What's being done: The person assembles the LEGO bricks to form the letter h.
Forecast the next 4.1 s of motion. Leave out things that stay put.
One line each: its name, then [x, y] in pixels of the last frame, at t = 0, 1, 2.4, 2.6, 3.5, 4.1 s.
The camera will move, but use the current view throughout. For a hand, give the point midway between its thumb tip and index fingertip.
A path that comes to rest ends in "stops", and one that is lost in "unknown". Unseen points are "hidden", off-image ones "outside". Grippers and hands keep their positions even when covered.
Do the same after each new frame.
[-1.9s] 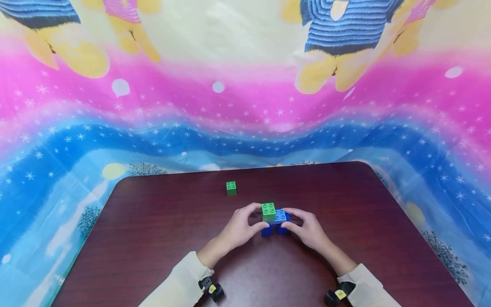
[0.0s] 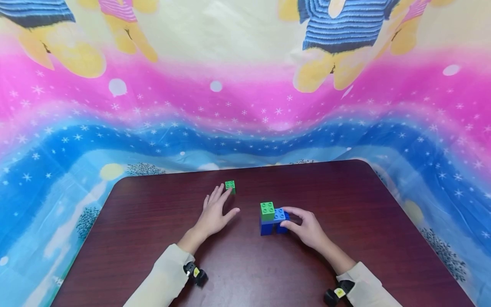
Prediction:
left hand: [237, 199] [235, 184] [234, 186] [234, 186] [236, 188] [241, 188]

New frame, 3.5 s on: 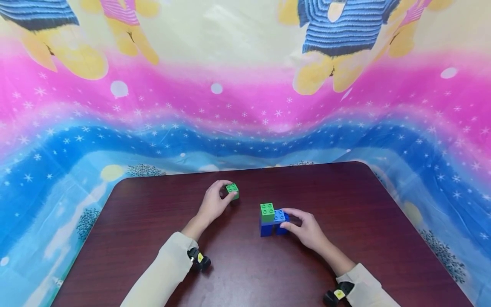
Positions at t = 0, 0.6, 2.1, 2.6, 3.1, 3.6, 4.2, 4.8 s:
green square LEGO brick: [232, 191] [236, 191] [258, 195] [266, 203] [268, 206] [269, 205] [267, 202] [268, 201]
left hand: [236, 189] [241, 189] [264, 194] [271, 202] [275, 207] [275, 207] [274, 203] [273, 202]

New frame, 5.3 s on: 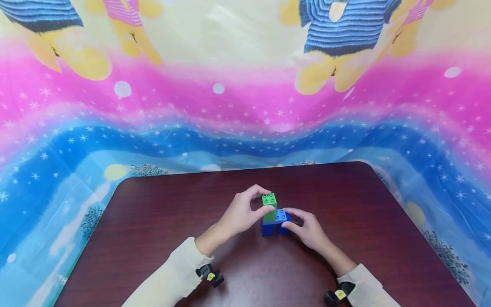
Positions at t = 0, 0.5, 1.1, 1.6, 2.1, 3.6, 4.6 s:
green square LEGO brick: [269, 200] [270, 202] [270, 203] [270, 203] [270, 203] [270, 204] [263, 181]
blue and green LEGO assembly: [275, 221] [274, 221] [275, 221] [275, 221] [275, 222] [275, 221] [272, 210]
left hand: [275, 202] [275, 203] [276, 205] [276, 205] [276, 205] [268, 220] [265, 207]
right hand: [284, 217] [284, 217] [284, 217] [285, 217] [285, 217] [287, 219] [284, 207]

